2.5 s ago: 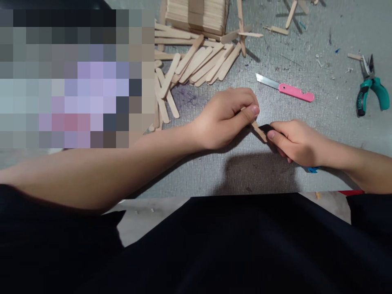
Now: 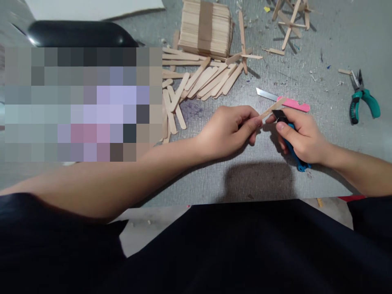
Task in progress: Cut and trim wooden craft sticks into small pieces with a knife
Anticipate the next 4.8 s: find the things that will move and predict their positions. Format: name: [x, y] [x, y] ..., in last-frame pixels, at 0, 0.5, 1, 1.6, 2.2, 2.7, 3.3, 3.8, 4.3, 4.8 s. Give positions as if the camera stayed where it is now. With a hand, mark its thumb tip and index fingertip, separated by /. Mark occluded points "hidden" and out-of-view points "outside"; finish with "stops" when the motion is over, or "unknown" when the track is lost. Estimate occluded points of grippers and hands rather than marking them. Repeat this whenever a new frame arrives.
blue and black utility knife: [290, 142] [290, 142] [295, 151] [294, 145] [290, 146] [288, 145] [289, 147] [291, 150] [294, 148] [294, 147]
wooden craft stick: [269, 111] [269, 113] [267, 120] [269, 111] [270, 111] [269, 111] [263, 117] stops
left hand: [264, 121]/[256, 135] [263, 122]/[256, 138] [256, 123]/[256, 134] stops
right hand: [268, 124]/[264, 126] [270, 127]/[272, 132] [269, 130]/[272, 136] [267, 119]/[267, 120] [268, 122]/[268, 94] [269, 122]/[271, 93] [267, 127]/[261, 99] [268, 126]/[264, 123] [266, 129]/[272, 126] [266, 127]/[270, 125]

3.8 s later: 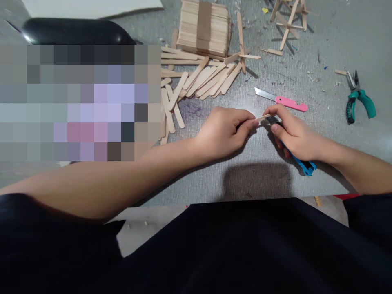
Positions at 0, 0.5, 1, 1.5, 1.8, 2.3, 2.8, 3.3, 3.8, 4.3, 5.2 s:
blue and black utility knife: [289, 149] [292, 147] [292, 146] [288, 140] [294, 130] [299, 111] stops
pink-handled folding knife: [281, 100] [281, 100] [281, 100] [281, 100] [281, 100] [282, 101] [310, 84] [286, 122] [291, 103] [270, 133] [270, 130]
wooden craft stick: [260, 119] [262, 121] [263, 119] [265, 110] [263, 106] [262, 101] [258, 96] [256, 100] [257, 102] [249, 103] [248, 108]
left hand: [256, 121]/[252, 136] [255, 122]/[253, 134] [255, 121]/[254, 133] [254, 115]/[252, 129] [251, 112]/[250, 125] [249, 109]/[249, 122] [252, 106]/[240, 121] [257, 112]/[245, 124] [255, 116]/[246, 127] [281, 150]/[245, 132] [268, 127]/[242, 135]
right hand: [267, 126]/[263, 123] [264, 128]/[270, 125] [264, 126]/[269, 124] [269, 121]/[271, 108] [279, 113]/[287, 87] [284, 104]/[284, 102] [296, 94]/[300, 103] [279, 127]/[278, 139] [287, 105]/[284, 123] [266, 136]/[268, 152] [258, 133]/[266, 149]

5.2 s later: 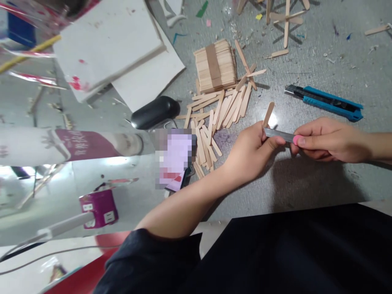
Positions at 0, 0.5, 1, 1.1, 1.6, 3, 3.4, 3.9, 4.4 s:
left hand: [292, 133]/[269, 145] [288, 135]/[273, 147] [287, 133]/[280, 146] [287, 133]/[279, 146] [287, 133]/[272, 147] [300, 129]/[264, 143] [305, 134]/[263, 143] [299, 135]/[269, 141] [289, 133]/[272, 143]
right hand: [283, 145]/[296, 156] [279, 146]/[296, 160] [285, 145]/[298, 160] [286, 145]/[301, 159] [288, 146]/[307, 155] [279, 136]/[296, 152] [279, 138]/[303, 154] [281, 134]/[301, 151] [279, 137]/[300, 153]

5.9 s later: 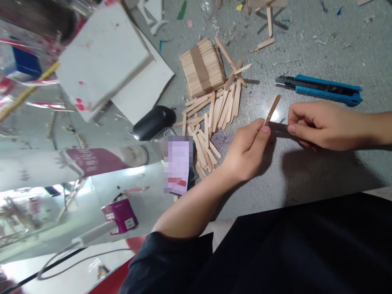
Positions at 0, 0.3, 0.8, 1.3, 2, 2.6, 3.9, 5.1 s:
pink-handled folding knife: [292, 131] [292, 132] [314, 107] [310, 109] [312, 128] [321, 97] [285, 122] [280, 106]
wooden craft stick: [271, 112] [271, 114] [278, 114] [287, 134] [287, 130] [280, 126] [238, 96] [202, 98]
left hand: [275, 123]/[265, 146] [272, 126]/[273, 145] [278, 126]/[279, 147] [290, 138]/[282, 152] [285, 129]/[285, 141] [268, 120]/[260, 105] [246, 98]/[250, 105] [210, 107]/[214, 103]
right hand: [276, 138]/[295, 136] [271, 140]/[291, 138] [279, 119]/[303, 114] [272, 127]/[295, 130] [284, 117]/[298, 119] [281, 103]/[304, 92] [278, 129]/[269, 92] [277, 112]/[263, 92]

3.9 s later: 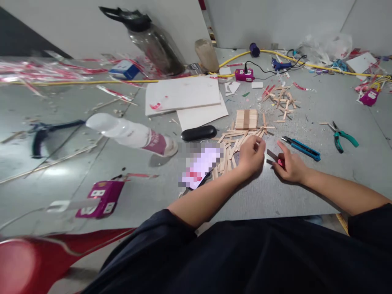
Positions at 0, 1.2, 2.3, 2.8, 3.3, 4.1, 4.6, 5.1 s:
pink-handled folding knife: [279, 161] [277, 151] [278, 152] [282, 148] [277, 158] [276, 161] stops
wooden craft stick: [262, 139] [241, 134] [263, 142] stops
wooden craft stick: hidden hidden [252, 142] [258, 141] [265, 158] stops
left hand: [261, 141]/[262, 145] [236, 139]/[238, 138] [244, 146]/[245, 150] [250, 148]/[251, 147] [256, 159]/[257, 162] stops
right hand: [273, 164]/[273, 142] [275, 154]/[270, 141] [275, 156]/[272, 144] [277, 149]/[279, 145] [273, 158]/[276, 160] [275, 160]/[279, 164] stops

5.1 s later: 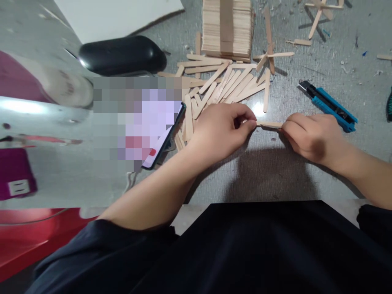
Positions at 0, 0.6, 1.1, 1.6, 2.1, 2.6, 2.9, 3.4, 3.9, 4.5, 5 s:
pink-handled folding knife: [284, 127] [284, 128] [285, 127] [286, 126] [285, 124] [279, 131] [279, 130] [281, 126] [277, 129] [274, 131] [274, 134]
wooden craft stick: [268, 124] [267, 125] [267, 125] [267, 124] [265, 119] [262, 118] [262, 118] [260, 120] [261, 118] [259, 119] [258, 120]
right hand: [285, 128]/[288, 135] [285, 127]/[286, 133] [292, 125]/[291, 130] [285, 122]/[287, 125] [284, 125]/[284, 126] [279, 129]/[281, 134] [279, 128]/[281, 133] [280, 125]/[281, 130] [277, 128]/[278, 132] [276, 129]/[278, 136] [280, 136]/[277, 142]

